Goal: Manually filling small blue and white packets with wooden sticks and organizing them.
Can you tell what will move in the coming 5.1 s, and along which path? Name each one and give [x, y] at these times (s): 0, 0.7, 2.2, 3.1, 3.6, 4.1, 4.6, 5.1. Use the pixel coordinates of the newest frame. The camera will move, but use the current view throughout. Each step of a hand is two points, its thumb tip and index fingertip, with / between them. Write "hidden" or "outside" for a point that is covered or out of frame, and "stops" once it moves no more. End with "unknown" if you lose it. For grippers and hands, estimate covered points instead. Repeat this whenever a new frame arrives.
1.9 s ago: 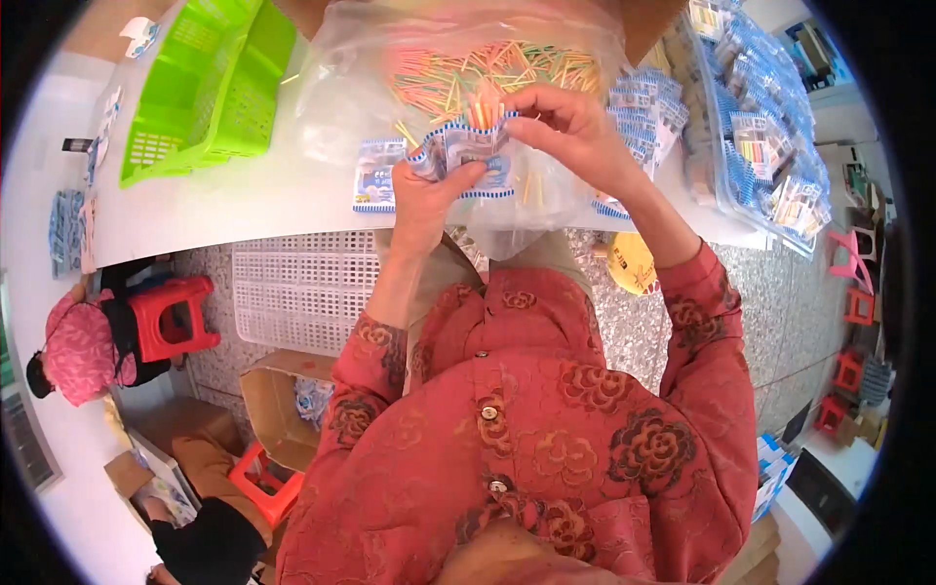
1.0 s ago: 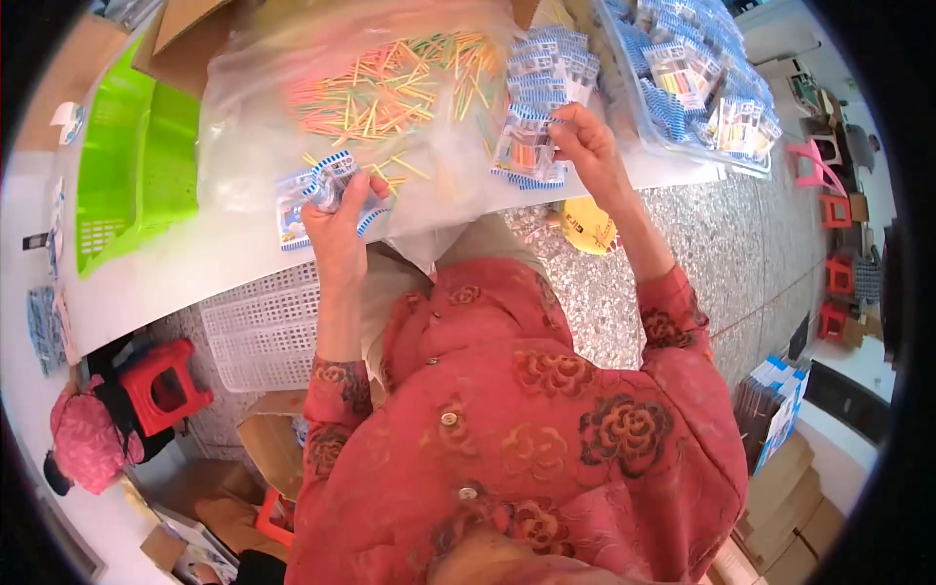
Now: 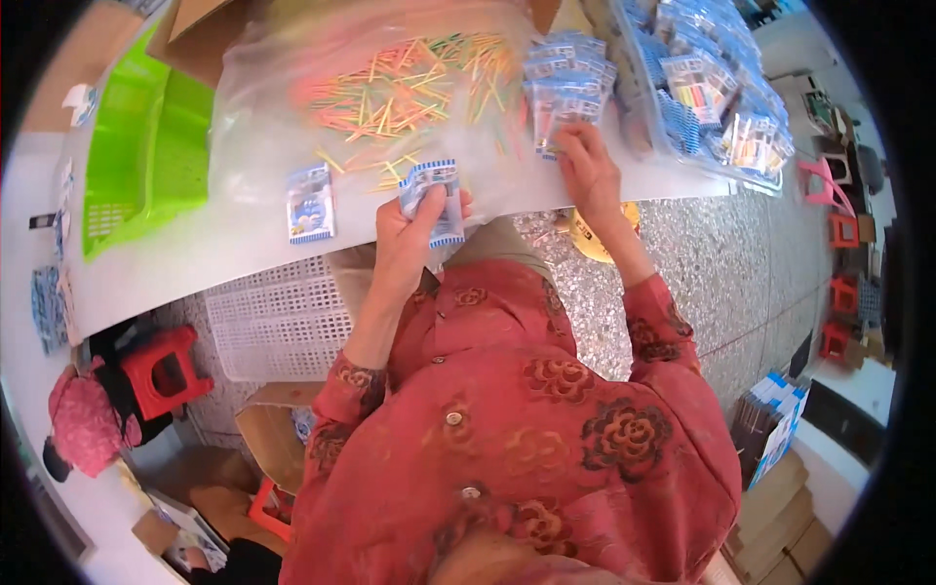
blue and white packet: [570, 123] [559, 141] [559, 141] [559, 141] [559, 141] hidden hidden hidden
blue and white packet: [434, 197] [432, 196] [369, 237] [358, 228] [362, 207] [362, 218] [369, 217] [375, 215]
left hand: [439, 189]/[454, 189] [449, 209]/[444, 201] [394, 231]/[383, 218] [371, 228]/[364, 217] [368, 224]/[356, 225] [369, 233]/[358, 240] [374, 231]/[364, 229] [377, 236]/[365, 219]
right hand: [564, 159]/[558, 141] [467, 209]/[458, 177] [389, 232]/[376, 228] [368, 238]/[347, 230] [354, 154]/[347, 144] [339, 113]/[341, 93] [326, 111]/[331, 107] [348, 103]/[357, 91]

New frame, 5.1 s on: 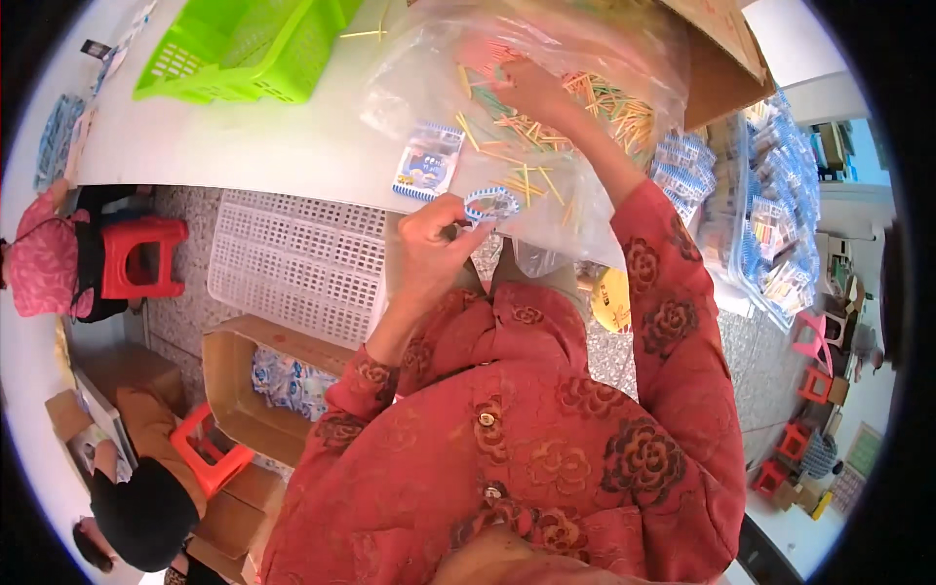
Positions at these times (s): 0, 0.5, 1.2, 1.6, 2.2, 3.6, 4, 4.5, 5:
blue and white packet: [490, 206] [485, 201] [546, 179] [549, 175] [543, 166] [567, 158] [607, 178] [651, 222] [647, 215]
small bunch of colored sticks: hidden [535, 90] [610, 140] [604, 139] [569, 140] [567, 170] [604, 192] [650, 230] hidden
stack of filled blue and white packets: [682, 187] [682, 187] [682, 187] [682, 187] [682, 187] [682, 187] [682, 187] [682, 187] [666, 202]
left hand: [481, 225]/[479, 205] [485, 221]/[474, 220] [536, 192]/[525, 187] [548, 188]/[541, 181] [546, 178]/[543, 166] [559, 148]/[557, 141] [590, 178]/[588, 156] [496, 160]/[499, 146] [629, 225]/[626, 177]
right hand: [494, 90]/[504, 84] [518, 98]/[524, 91] [596, 139]/[582, 139] [588, 144]/[578, 144] [582, 121]/[565, 117] [595, 145]/[586, 140] [618, 177]/[616, 155] [657, 217]/[666, 201] [655, 212]/[672, 202]

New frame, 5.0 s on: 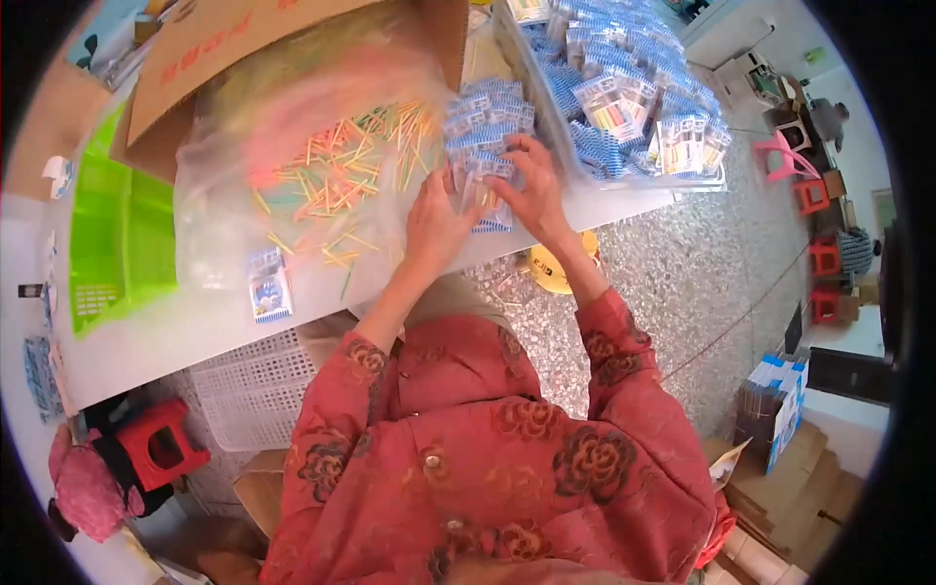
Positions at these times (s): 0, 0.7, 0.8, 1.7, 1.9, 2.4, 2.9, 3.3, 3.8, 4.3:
stack of filled blue and white packets: [484, 170] [491, 168] [491, 166] [496, 168] [500, 171] [500, 182] [504, 203] [499, 193] [493, 197] [486, 198]
left hand: [474, 212]/[443, 171] [480, 193]/[440, 151] [477, 192]/[444, 151] [483, 190]/[451, 144] [492, 200]/[453, 150] [501, 213]/[466, 157] [494, 238]/[473, 181] [483, 226]/[467, 176] [481, 232]/[467, 175] [481, 233]/[460, 176]
right hand: [491, 182]/[501, 159] [496, 164]/[527, 135] [494, 162]/[522, 134] [494, 152]/[499, 135] [500, 160]/[503, 139] [505, 182]/[506, 148] [505, 241]/[502, 173] [491, 230]/[496, 165] [492, 237]/[493, 170] [485, 231]/[490, 169]

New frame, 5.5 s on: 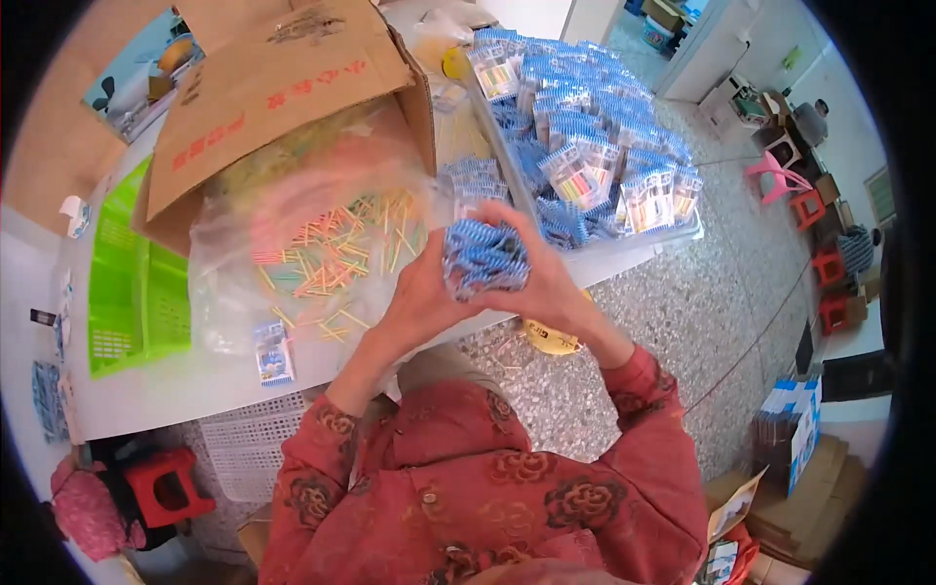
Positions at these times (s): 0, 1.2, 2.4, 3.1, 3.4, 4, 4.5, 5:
stack of filled blue and white packets: [484, 259] [508, 77] [509, 108] stops
stack of filled blue and white packets: [474, 186] [474, 186] [474, 186] [483, 218] [477, 237] [468, 263] [479, 258] [473, 250]
left hand: [484, 298]/[458, 236] [434, 318]/[415, 274] [441, 327]/[440, 300] [451, 335]/[453, 310] [445, 333]/[447, 309] [462, 294]/[444, 266] [469, 284]/[444, 257] [473, 278]/[443, 256]
right hand: [477, 293]/[484, 211] [499, 82]/[524, 52] [450, 230]/[443, 175] [451, 169]/[459, 166] [448, 187]/[454, 185] [474, 218]/[476, 196] [496, 301]/[513, 261] [483, 243]/[504, 208]

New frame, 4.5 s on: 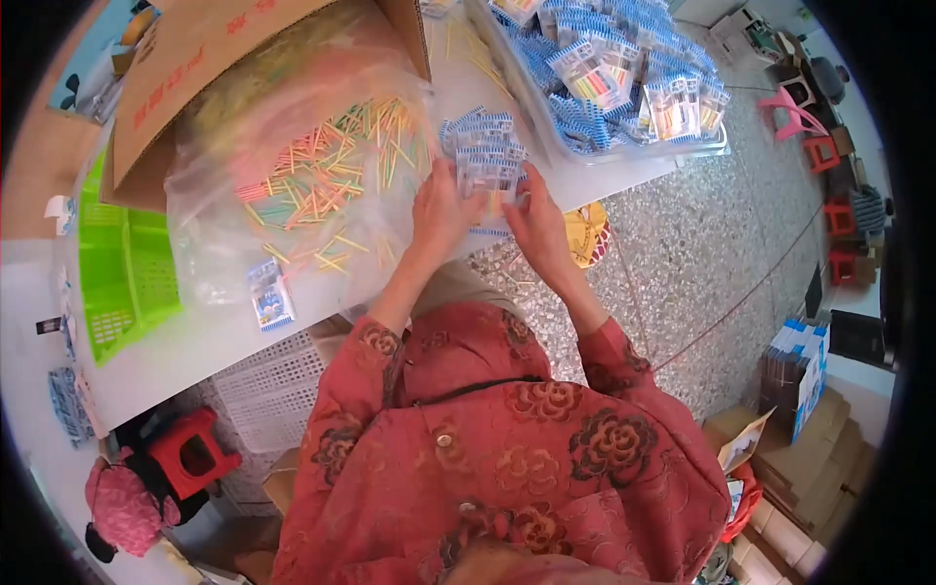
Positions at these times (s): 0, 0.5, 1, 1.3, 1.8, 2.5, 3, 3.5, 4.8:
stack of filled blue and white packets: [487, 164] [480, 155] [487, 162] [489, 164] [490, 177] [468, 191] [467, 195] [469, 191] [531, 2]
left hand: [477, 193]/[448, 165] [482, 186]/[447, 165] [483, 189]/[452, 167] [488, 196]/[459, 175] [488, 211]/[454, 155] [467, 222]/[451, 170] [472, 225]/[453, 177] [467, 223]/[448, 186] [453, 255]/[446, 223]
right hand: [509, 210]/[526, 166] [491, 148]/[512, 110] [484, 154]/[494, 141] [488, 176]/[499, 149] [496, 207]/[495, 156] [474, 217]/[472, 169] [473, 224]/[465, 178] [469, 221]/[467, 185] [518, 4]/outside

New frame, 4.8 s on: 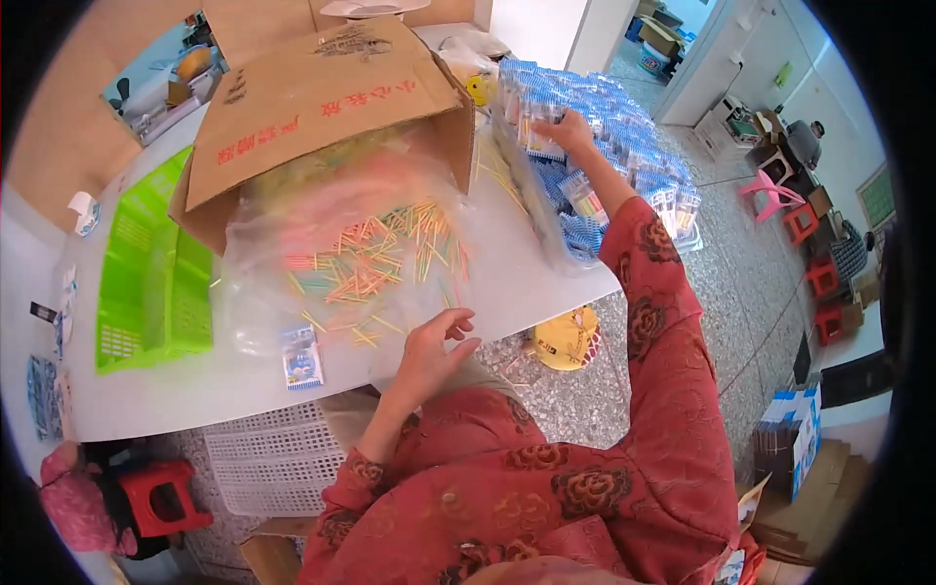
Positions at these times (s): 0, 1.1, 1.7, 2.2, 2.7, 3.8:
thin stack of empty blue and white packets: [301, 357] [301, 357] [301, 357] [305, 355] [308, 354] [309, 397]
left hand: [473, 341]/[469, 314] [484, 359]/[478, 338] [474, 360]/[471, 340] [310, 365]/[286, 359] [311, 366]/[284, 363] [312, 417]/[302, 418]
right hand: [533, 128]/[547, 124] [535, 151]/[528, 138] [539, 135]/[542, 126] [476, 249]/[472, 243] [389, 337]/[385, 332] [326, 372]/[326, 366]

